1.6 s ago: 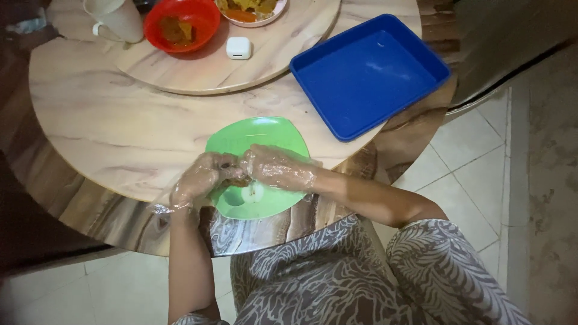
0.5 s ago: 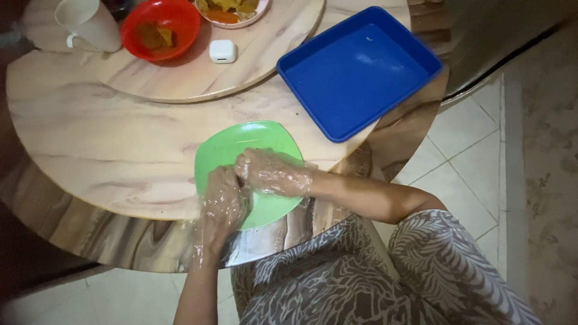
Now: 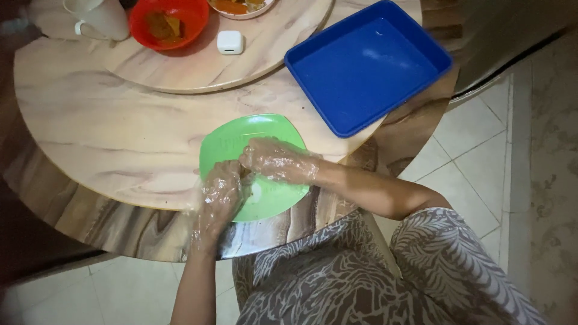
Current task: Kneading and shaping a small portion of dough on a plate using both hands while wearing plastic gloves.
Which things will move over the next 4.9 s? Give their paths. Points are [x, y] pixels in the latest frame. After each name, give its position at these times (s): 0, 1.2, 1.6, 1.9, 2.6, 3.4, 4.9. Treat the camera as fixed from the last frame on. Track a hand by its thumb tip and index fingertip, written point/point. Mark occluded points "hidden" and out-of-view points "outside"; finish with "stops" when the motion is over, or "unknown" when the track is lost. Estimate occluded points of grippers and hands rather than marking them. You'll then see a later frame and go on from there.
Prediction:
brown dough: [245, 172] [245, 171] [246, 170] [250, 166] [234, 152] [238, 148] [229, 152]
green plate with apple print: [255, 168] [255, 168] [255, 168] [255, 166] [245, 151] stops
left hand: [248, 184]/[239, 177] [245, 183]/[242, 170] [243, 195]/[229, 168] [236, 190]/[229, 168] [237, 172]/[234, 159] [228, 154]/[222, 139] [229, 152]/[235, 148]
right hand: [244, 158]/[253, 172] [252, 167]/[252, 167] [289, 172]/[271, 136] [296, 185]/[291, 148] [246, 164]/[239, 134] [243, 117]/[243, 121] [224, 146]/[244, 158]

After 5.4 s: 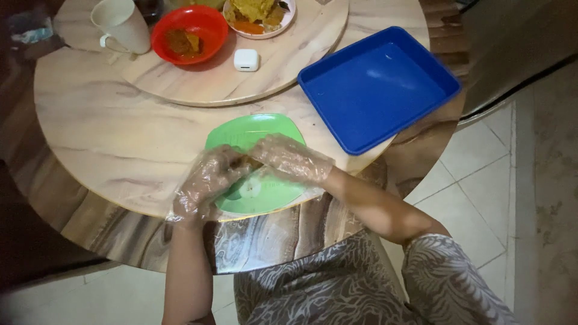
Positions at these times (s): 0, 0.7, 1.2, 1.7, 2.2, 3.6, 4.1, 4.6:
brown dough: [248, 162] [239, 158] [240, 154] [238, 161] [235, 159] [254, 162] [245, 162] [245, 152]
left hand: [249, 169]/[250, 160] [237, 155]/[235, 149] [244, 163]/[244, 152] [235, 150]/[238, 153] [239, 167]/[238, 154] [239, 177]/[243, 165] [248, 172]/[247, 161] [241, 160]/[244, 158]
right hand: [258, 154]/[264, 164] [244, 155]/[237, 152] [248, 147]/[246, 151] [245, 162]/[245, 156] [248, 165]/[245, 166] [229, 70]/[228, 73] [256, 163]/[259, 165] [246, 152]/[250, 153]

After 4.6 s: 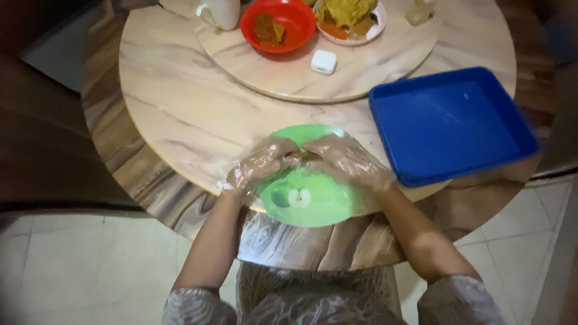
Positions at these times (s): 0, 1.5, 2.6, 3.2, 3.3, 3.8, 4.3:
brown dough: [303, 157] [295, 167] [299, 172] [295, 170] [299, 169] [310, 166] [302, 144]
green plate with apple print: [310, 175] [310, 175] [310, 175] [310, 175] [310, 175] [310, 179] [302, 157]
left hand: [296, 163]/[299, 162] [298, 174]/[295, 169] [300, 173]/[299, 170] [299, 181]/[301, 170] [297, 182]/[300, 171] [287, 180]/[295, 163] [283, 160]/[285, 148]
right hand: [306, 157]/[308, 160] [306, 163]/[308, 169] [311, 168]/[305, 168] [313, 179]/[315, 170] [322, 180]/[318, 166] [338, 163]/[347, 140] [335, 146]/[340, 116]

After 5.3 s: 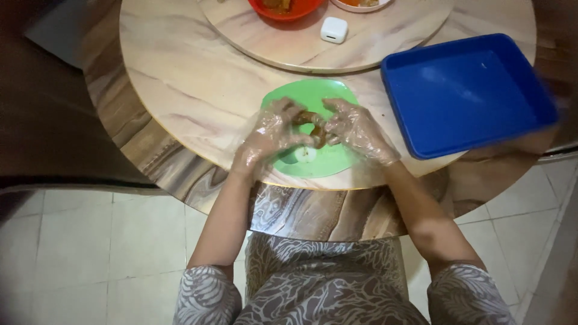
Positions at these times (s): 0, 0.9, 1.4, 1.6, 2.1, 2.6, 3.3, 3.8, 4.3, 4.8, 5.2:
left hand: [319, 143]/[306, 112] [315, 122]/[316, 123] [312, 126]/[315, 116] [313, 130]/[315, 113] [318, 136]/[320, 122] [309, 140]/[311, 134] [311, 134]/[305, 120] [307, 146]/[312, 134] [306, 146]/[309, 129] [298, 144]/[302, 136] [303, 138]/[300, 123]
right hand: [323, 126]/[318, 100] [313, 127]/[318, 128] [316, 128]/[308, 115] [316, 125]/[309, 123] [319, 115]/[313, 119] [314, 125]/[315, 138] [325, 128]/[319, 126] [314, 136]/[317, 140] [315, 137]/[310, 131] [310, 142]/[310, 141] [310, 127]/[314, 126]

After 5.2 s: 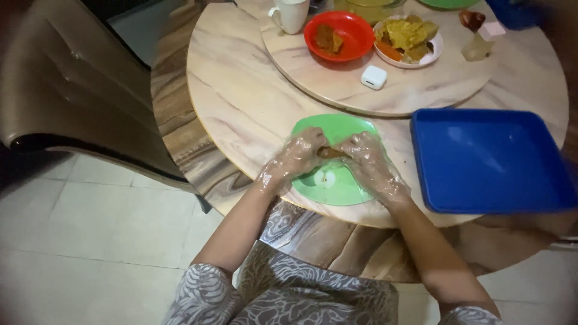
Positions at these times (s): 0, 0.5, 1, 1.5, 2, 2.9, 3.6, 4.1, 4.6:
brown dough: [331, 153] [336, 152] [343, 156] [344, 149] [336, 153] [332, 156] [334, 156] [338, 155] [332, 153]
left hand: [326, 166]/[326, 152] [331, 161]/[331, 149] [338, 168]/[337, 149] [338, 158]/[335, 150] [339, 164]/[334, 150] [330, 169]/[329, 157] [337, 171]/[331, 159] [333, 149]/[330, 150] [328, 165]/[330, 152]
right hand: [336, 157]/[339, 156] [338, 155]/[342, 143] [352, 197]/[375, 195] [339, 157]/[340, 147] [336, 152]/[341, 160] [333, 157]/[330, 151] [340, 159]/[335, 156] stops

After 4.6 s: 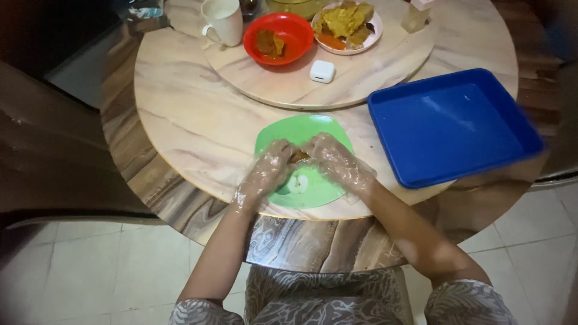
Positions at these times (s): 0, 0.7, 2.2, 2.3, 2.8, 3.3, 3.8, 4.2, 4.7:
brown dough: [299, 156] [287, 159] [297, 155] [297, 154] [297, 159] [291, 160] [299, 156] [298, 161] [296, 160]
left hand: [299, 168]/[298, 155] [291, 172]/[292, 157] [298, 163]/[298, 154] [299, 156]/[299, 154] [287, 170]/[287, 156] [293, 169]/[296, 157] [296, 161]/[296, 156] [295, 164]/[300, 154] [301, 170]/[304, 160]
right hand: [306, 163]/[303, 157] [300, 161]/[297, 160] [311, 157]/[308, 154] [313, 158]/[303, 148] [316, 156]/[310, 153] [306, 157]/[302, 153] [312, 157]/[309, 153] [314, 162]/[307, 160] [313, 156]/[312, 157]

